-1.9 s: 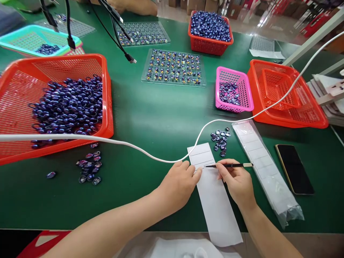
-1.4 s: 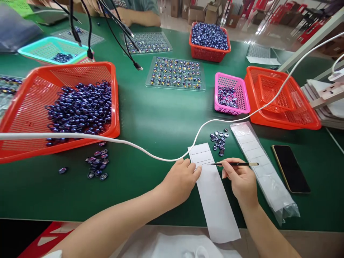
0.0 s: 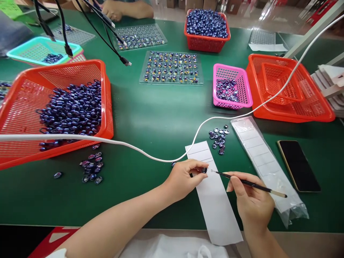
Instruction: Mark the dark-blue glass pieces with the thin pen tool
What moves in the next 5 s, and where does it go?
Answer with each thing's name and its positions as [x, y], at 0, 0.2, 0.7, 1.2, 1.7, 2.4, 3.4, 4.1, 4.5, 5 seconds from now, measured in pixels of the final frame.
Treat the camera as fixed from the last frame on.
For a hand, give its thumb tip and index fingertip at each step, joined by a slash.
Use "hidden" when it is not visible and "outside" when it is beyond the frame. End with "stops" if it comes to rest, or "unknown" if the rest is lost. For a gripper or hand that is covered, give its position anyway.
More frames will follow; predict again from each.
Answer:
thin black tweezers with pale end: [250, 184] [249, 186] [241, 184] [239, 184] [239, 184] [237, 183] [237, 183] [253, 182] [248, 182] [245, 180]
dark-blue oval glass piece: [204, 170] [205, 171] [205, 172] [205, 173] [205, 172] [205, 172] [204, 173] [178, 173] hidden hidden
left hand: [206, 175]/[210, 167] [207, 177]/[209, 169] [206, 175]/[209, 170] [206, 176]/[209, 170] [206, 176]/[209, 170] [204, 176]/[209, 170] [205, 177]/[209, 171] [184, 172]/[190, 164] [120, 165]/[127, 152] [177, 168]/[180, 166]
right hand: [233, 178]/[231, 175] [230, 180]/[228, 176] [225, 178]/[223, 176] [223, 178]/[222, 175] [223, 178]/[222, 175] [223, 179]/[221, 174] [223, 178]/[221, 175] [236, 174]/[234, 172] [231, 178]/[229, 174] [228, 178]/[228, 172]

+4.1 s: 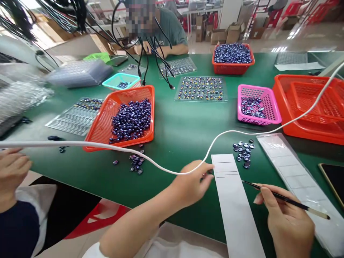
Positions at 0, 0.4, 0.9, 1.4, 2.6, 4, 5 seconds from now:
thin black tweezers with pale end: [285, 199] [279, 200] [276, 198] [274, 199] [266, 183] [255, 179] [286, 198]
left hand: [210, 176]/[216, 169] [158, 161]/[163, 152] [202, 173]/[205, 172] [202, 170]/[207, 169] [216, 178]/[223, 179] [212, 185]/[223, 178] [230, 184]/[230, 180]
right hand: [264, 187]/[262, 187] [258, 192]/[256, 189] [255, 192]/[254, 187] [256, 191]/[254, 189] [252, 179]/[250, 178] [241, 176]/[241, 177] [267, 190]/[265, 189]

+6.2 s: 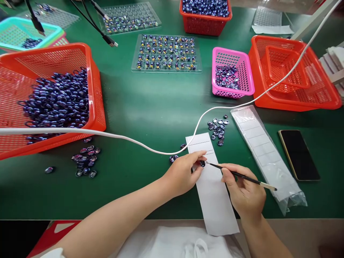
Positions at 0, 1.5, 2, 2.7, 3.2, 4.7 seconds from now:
thin black tweezers with pale end: [242, 176] [236, 176] stops
right hand: [224, 172]/[223, 167] [219, 172]/[219, 169] stops

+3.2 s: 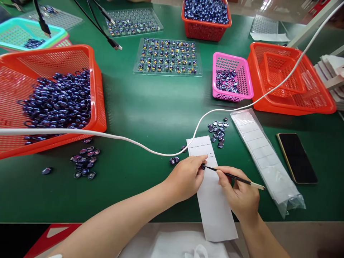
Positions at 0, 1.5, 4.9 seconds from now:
dark-blue oval glass piece: [203, 166] [202, 166] [160, 142]
left hand: [202, 169]/[211, 158] [200, 170]/[208, 155] [161, 147]/[164, 137]

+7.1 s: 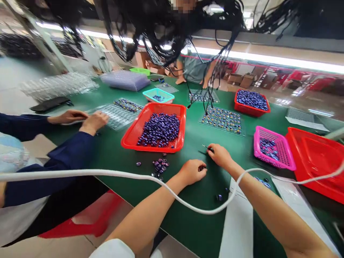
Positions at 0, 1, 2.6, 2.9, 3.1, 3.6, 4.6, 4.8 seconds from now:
thin black tweezers with pale end: [209, 148] outside [288, 231] [289, 230] [296, 233] [273, 222] [296, 229] [284, 218]
white backing paper strip: [238, 226] [252, 249] [260, 249] stops
left hand: [205, 171]/[207, 169] [227, 176]/[229, 176] unknown
right hand: [207, 152]/[208, 150] outside/[238, 239] [277, 229]/[271, 221] [279, 227]/[272, 219] [286, 227]/[277, 221] [266, 220]/[258, 218] [284, 224]/[276, 221] [274, 214]/[269, 212]

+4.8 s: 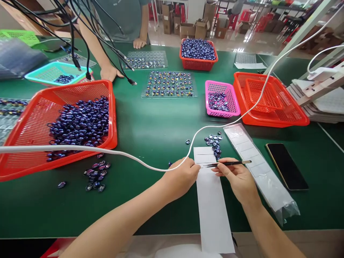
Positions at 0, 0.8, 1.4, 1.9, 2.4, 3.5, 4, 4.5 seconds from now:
thin black tweezers with pale end: [228, 163] [226, 165] [224, 165] [228, 166] [243, 178] [226, 177] [236, 179] [234, 180]
right hand: [220, 165]/[219, 162] [217, 164]/[217, 164] [215, 165]/[215, 165] [220, 166]/[220, 166] [233, 177]/[234, 174] [221, 177]/[219, 174] stops

